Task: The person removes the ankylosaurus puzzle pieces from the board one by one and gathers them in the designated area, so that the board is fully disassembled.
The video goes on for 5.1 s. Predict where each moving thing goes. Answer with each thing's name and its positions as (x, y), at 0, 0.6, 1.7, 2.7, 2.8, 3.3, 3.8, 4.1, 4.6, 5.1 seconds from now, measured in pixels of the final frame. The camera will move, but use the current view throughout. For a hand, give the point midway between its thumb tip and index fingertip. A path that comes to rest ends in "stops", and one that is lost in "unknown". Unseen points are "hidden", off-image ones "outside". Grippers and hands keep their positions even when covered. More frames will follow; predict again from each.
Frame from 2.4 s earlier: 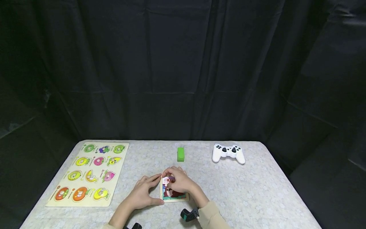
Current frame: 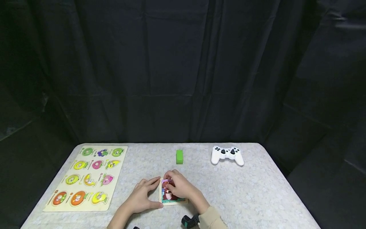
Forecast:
pink and red dinosaur-head puzzle piece: (166, 182) (166, 183) (165, 183) (173, 176) (177, 175) (193, 174) (193, 178) stops
right hand: (173, 179) (173, 179) (172, 178) (182, 171) (185, 170) (200, 171) stops

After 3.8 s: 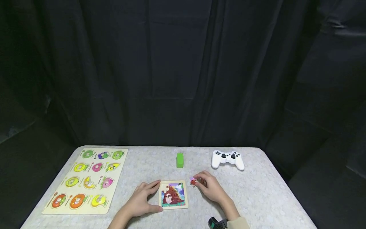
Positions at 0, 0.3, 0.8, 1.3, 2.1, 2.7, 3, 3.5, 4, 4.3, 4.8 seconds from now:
right hand: (200, 177) (200, 177) (200, 177) (200, 176) (183, 172) (173, 181) (172, 184) (172, 187) (173, 188) (174, 189) (174, 185)

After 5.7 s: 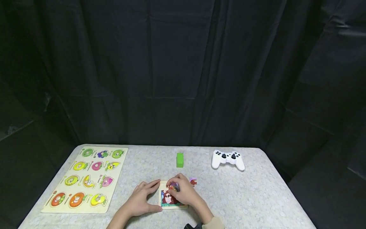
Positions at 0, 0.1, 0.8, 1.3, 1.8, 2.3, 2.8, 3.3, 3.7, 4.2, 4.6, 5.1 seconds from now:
lilac and red spiked-back puzzle piece: (173, 186) (173, 186) (173, 186) (173, 185) (172, 185) (172, 185) (172, 185) (171, 185) (174, 181) (188, 175) (201, 175) (207, 180)
right hand: (175, 185) (175, 185) (175, 184) (175, 184) (178, 182) (177, 182) (177, 181) (177, 182) (180, 177) (194, 172) (206, 172) (213, 177)

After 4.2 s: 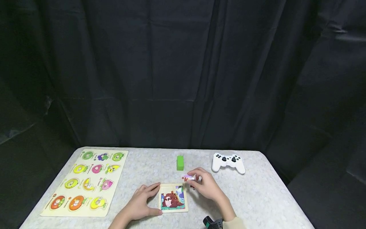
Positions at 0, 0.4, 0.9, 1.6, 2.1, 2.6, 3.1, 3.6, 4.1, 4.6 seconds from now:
lilac and red spiked-back puzzle piece: (188, 178) (202, 178) (208, 183) stops
right hand: (194, 175) (206, 175) (213, 179) (211, 180) (211, 180) (211, 180) (211, 179) (196, 174) (183, 185) (181, 189)

